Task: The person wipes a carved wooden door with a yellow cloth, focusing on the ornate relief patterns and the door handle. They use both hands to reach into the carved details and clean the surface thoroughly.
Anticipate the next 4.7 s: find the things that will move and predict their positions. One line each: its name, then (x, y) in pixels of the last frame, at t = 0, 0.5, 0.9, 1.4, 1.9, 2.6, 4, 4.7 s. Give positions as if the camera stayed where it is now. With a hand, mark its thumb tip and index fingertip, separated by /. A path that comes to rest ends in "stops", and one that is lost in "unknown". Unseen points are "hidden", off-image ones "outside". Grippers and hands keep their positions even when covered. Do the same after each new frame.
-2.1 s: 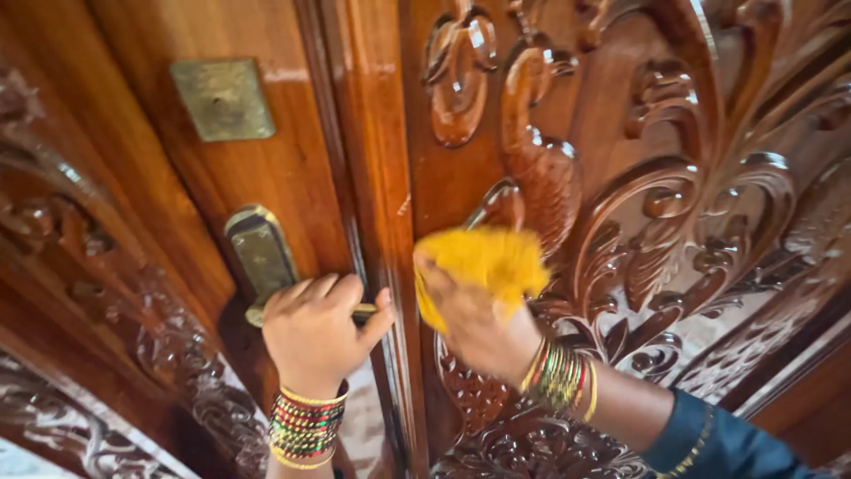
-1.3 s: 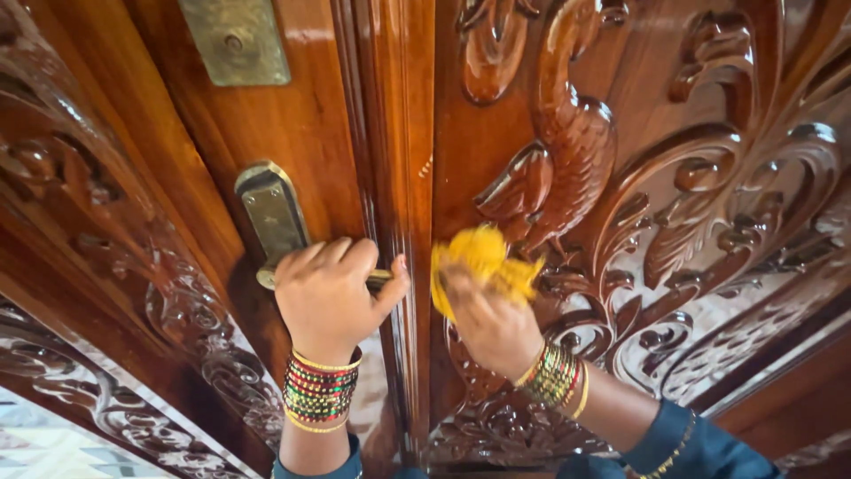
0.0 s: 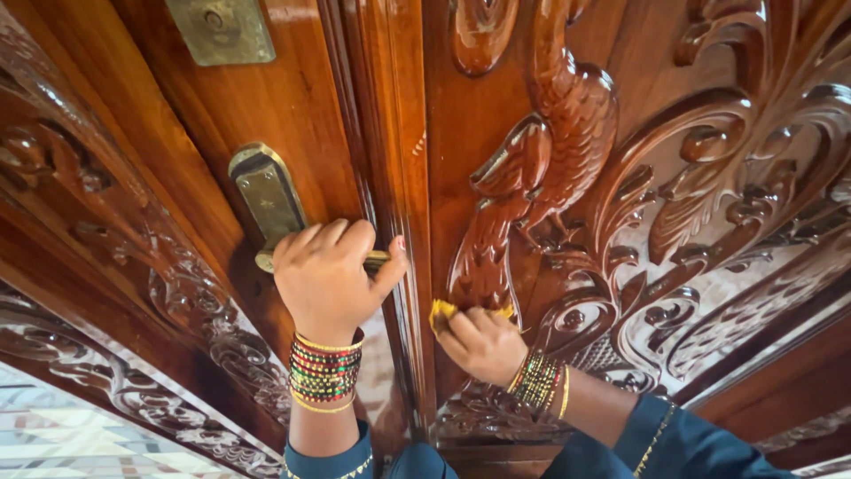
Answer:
yellow cloth: (459, 313) (524, 203) (476, 264) (564, 94) (558, 191) (613, 72) (579, 202) (528, 63)
right hand: (451, 338)/(448, 328) (526, 209)/(551, 213) (485, 282)/(486, 274) (574, 88)/(591, 102) (563, 207)/(572, 221) (638, 81)/(634, 51) (573, 214)/(592, 212) (517, 114)/(511, 88)

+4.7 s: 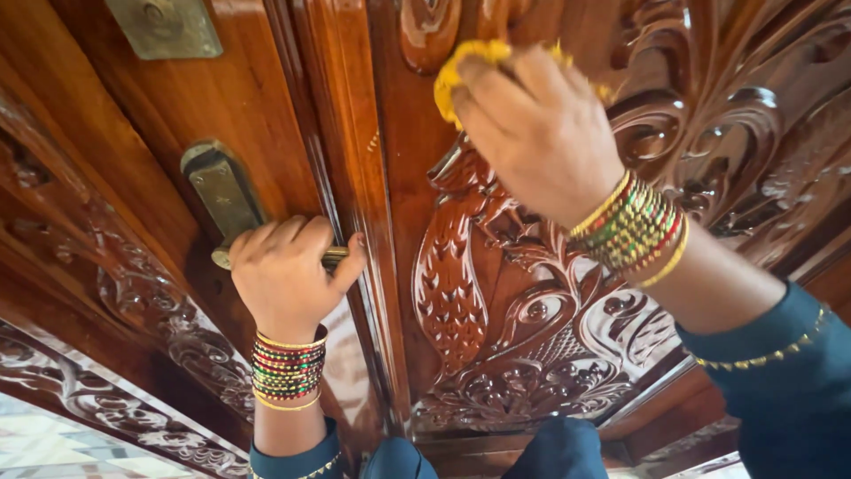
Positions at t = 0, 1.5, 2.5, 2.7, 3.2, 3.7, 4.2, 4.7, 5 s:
yellow cloth: (476, 73) (439, 257) (437, 271) (434, 325) (440, 319) (458, 289) (470, 347) (463, 244) (477, 295)
right hand: (467, 121)/(461, 95) (436, 285)/(437, 277) (421, 294)/(406, 276) (421, 347)/(409, 332) (451, 338)/(431, 322) (460, 303)/(455, 295) (467, 367)/(477, 346) (452, 271)/(469, 239) (488, 315)/(486, 286)

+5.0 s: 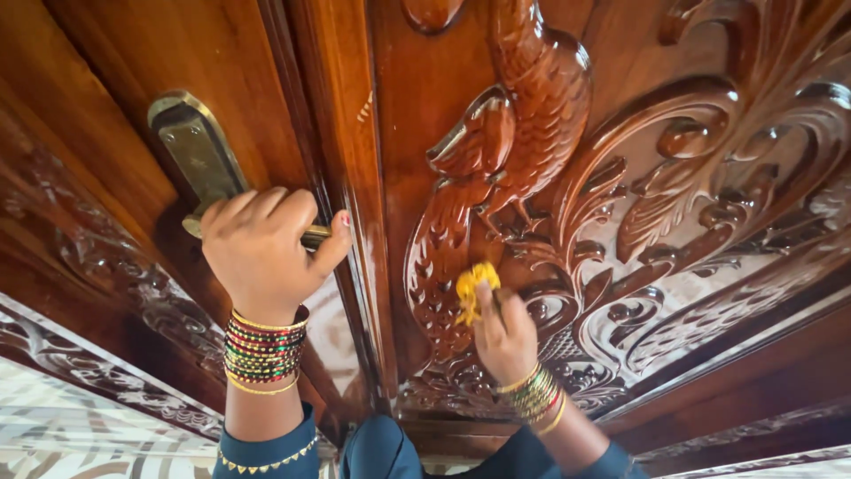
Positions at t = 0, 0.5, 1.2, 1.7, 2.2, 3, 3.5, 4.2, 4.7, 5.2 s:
yellow cloth: (475, 287) (495, 305) (530, 289) (551, 288) (511, 291) (487, 299) (447, 367) (464, 333) (444, 298) (448, 316)
right hand: (485, 310)/(485, 279) (500, 332)/(490, 316) (536, 319)/(524, 305) (541, 305)/(560, 286) (504, 311)/(512, 294) (479, 307)/(488, 292) (450, 378)/(448, 364) (456, 357)/(447, 348) (443, 334)/(426, 325) (438, 340)/(423, 329)

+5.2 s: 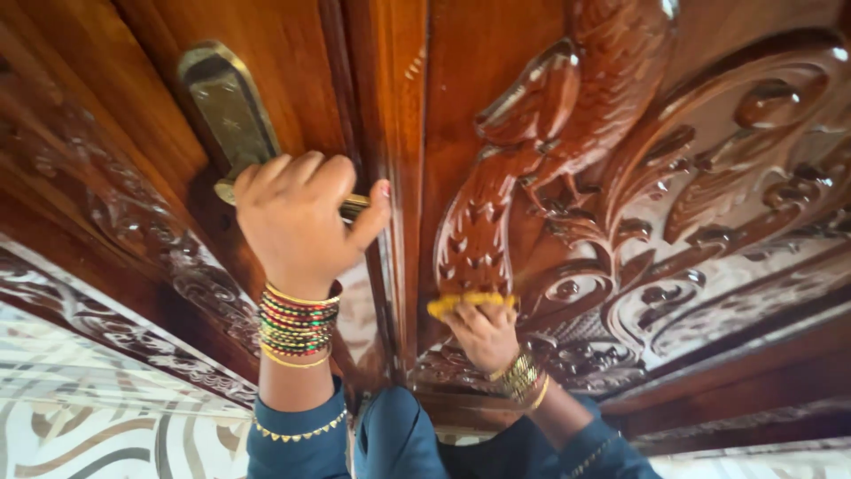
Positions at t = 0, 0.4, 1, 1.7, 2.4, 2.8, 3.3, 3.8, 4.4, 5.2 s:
yellow cloth: (471, 303) (433, 359) (471, 250) (433, 342) (478, 276) (501, 285) (467, 353) (424, 393) (514, 382) (455, 247)
left hand: (384, 177)/(334, 201) (382, 180)/(337, 202) (386, 181)/(336, 200) (385, 181)/(337, 201) (388, 179)/(341, 200) (385, 179)/(333, 205) (383, 177)/(337, 204) (390, 179)/(340, 204) (507, 392)/(487, 342) (473, 289)/(477, 254)
right hand: (459, 327)/(445, 314) (436, 376)/(424, 367) (438, 285)/(426, 270) (428, 375)/(420, 365) (486, 310)/(468, 299) (500, 309)/(516, 276) (467, 357)/(477, 344) (436, 384)/(430, 375) (531, 393)/(534, 359) (695, 312)/(758, 281)

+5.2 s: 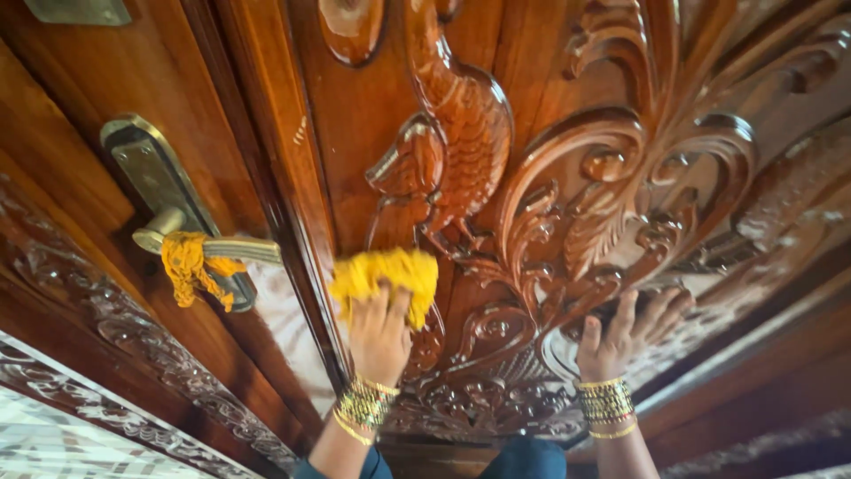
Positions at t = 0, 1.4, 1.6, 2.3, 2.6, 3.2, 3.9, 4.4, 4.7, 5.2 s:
yellow cloth: (384, 281) (392, 358) (408, 369) (385, 265) (399, 352) (384, 285) (409, 108) (443, 186) (435, 277) (403, 334)
left hand: (405, 318)/(404, 285) (427, 373)/(414, 348) (446, 385)/(427, 358) (434, 289)/(415, 250) (432, 370)/(425, 339) (430, 306)/(402, 269) (482, 129)/(437, 42) (502, 223)/(496, 157) (480, 310)/(485, 259) (422, 354)/(412, 333)

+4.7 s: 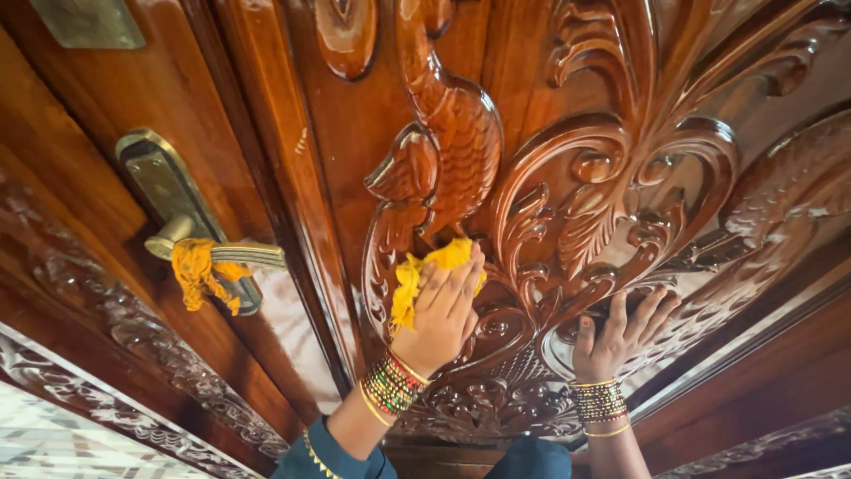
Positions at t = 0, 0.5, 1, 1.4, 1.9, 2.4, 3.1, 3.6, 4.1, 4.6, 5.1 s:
yellow cloth: (428, 275) (402, 334) (395, 256) (425, 349) (408, 382) (297, 433) (236, 478) (245, 366) (282, 297) (289, 298) (288, 304)
orange-yellow cloth: (201, 271) (201, 271) (201, 271) (201, 271) (201, 271) (201, 271) (253, 272) (459, 397) (534, 158) (470, 230) (575, 147)
left hand: (472, 306)/(476, 257) (421, 353)/(410, 333) (415, 275)/(401, 259) (430, 363)/(437, 352) (405, 402)/(416, 393) (286, 424)/(285, 417) (223, 463)/(211, 454) (245, 348)/(224, 306) (284, 266)/(270, 255) (290, 277)/(274, 263) (287, 256)/(276, 238)
right hand: (587, 317)/(619, 286) (581, 320)/(616, 289) (581, 319)/(615, 287) (578, 315)/(613, 284) (576, 317)/(612, 286) (384, 385)/(380, 373) (317, 329)/(344, 336) (497, 404)/(499, 381) (502, 214)/(561, 156) (476, 256)/(471, 248) (585, 166)/(597, 150)

